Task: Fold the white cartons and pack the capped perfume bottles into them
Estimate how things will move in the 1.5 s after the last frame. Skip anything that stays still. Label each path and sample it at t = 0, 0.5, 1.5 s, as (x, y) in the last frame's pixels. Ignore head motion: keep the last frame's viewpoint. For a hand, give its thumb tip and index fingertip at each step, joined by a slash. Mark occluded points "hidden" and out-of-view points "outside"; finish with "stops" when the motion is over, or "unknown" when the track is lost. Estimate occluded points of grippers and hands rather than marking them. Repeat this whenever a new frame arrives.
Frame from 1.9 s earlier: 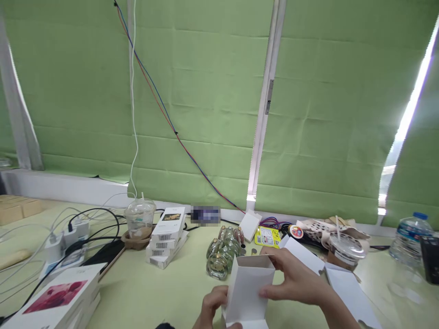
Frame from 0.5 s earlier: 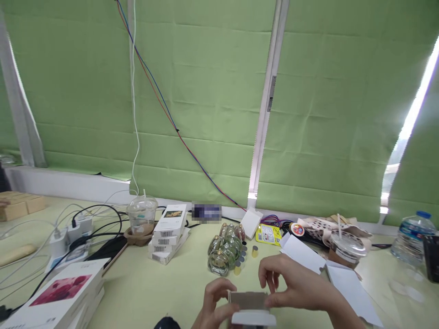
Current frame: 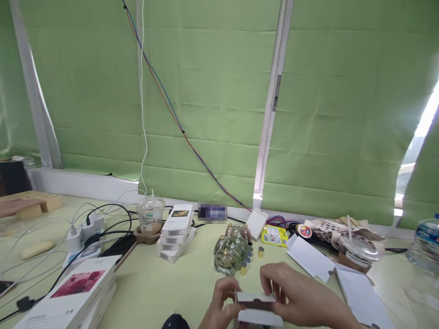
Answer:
left hand: (239, 317)/(250, 312) outside/(241, 304) outside/(247, 281)
right hand: (277, 307)/(273, 300) (280, 310)/(277, 310) (285, 299)/(282, 300)

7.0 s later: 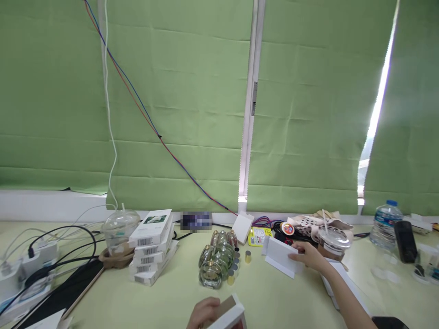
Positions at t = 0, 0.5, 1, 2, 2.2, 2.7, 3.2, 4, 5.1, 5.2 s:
white folded cardboard insert: (283, 256) (280, 251) (277, 244) (255, 291) (252, 298) (246, 302) (240, 305) (253, 271) outside (242, 325)

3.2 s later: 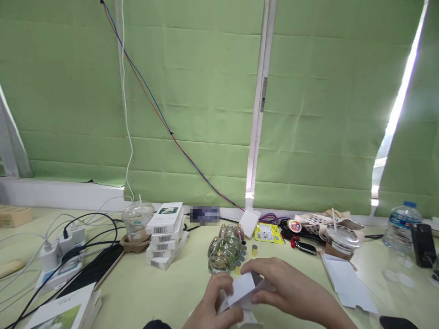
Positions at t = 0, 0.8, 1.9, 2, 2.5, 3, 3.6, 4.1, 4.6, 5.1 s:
white carton with pink rose picture: (234, 316) (208, 311) (208, 322) (210, 319) (220, 309) (220, 305) (208, 303) (197, 302) (195, 301) (210, 303)
white folded cardboard insert: (247, 290) (259, 260) (249, 308) (250, 305) (254, 306) (254, 302) (235, 285) (233, 271) (234, 269) (229, 279)
left hand: (232, 317)/(227, 299) (220, 283)/(225, 276) (223, 303)/(235, 289) (222, 304)/(234, 288) (222, 309)/(234, 294) (223, 301)/(232, 290) (225, 283)/(231, 279) (218, 282)/(227, 278) (216, 276)/(225, 276) (221, 269)/(225, 266)
right hand: (254, 306)/(241, 281) (276, 259)/(269, 249) (271, 319)/(249, 315) (267, 322)/(248, 313) outside/(247, 326) outside/(245, 313) (251, 286)/(253, 269) (246, 265)/(248, 266) (241, 273)/(233, 277) (234, 290)/(233, 288)

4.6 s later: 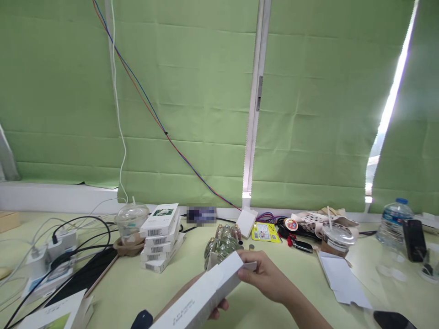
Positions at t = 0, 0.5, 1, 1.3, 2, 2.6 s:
white carton with pink rose picture: (190, 305) (206, 307) (196, 295) (161, 239) (160, 203) (164, 209)
white folded cardboard insert: (230, 271) (225, 281) hidden hidden hidden hidden
left hand: (211, 279)/(222, 278) (216, 272)/(221, 269) (205, 260)/(203, 252) (172, 211)/(164, 216) (168, 188)/(167, 188) (148, 200)/(146, 198)
right hand: (236, 275)/(229, 279) (229, 293)/(228, 291) (233, 301)/(221, 271) (259, 232)/(257, 227) (274, 242)/(276, 242) (275, 244)/(276, 244)

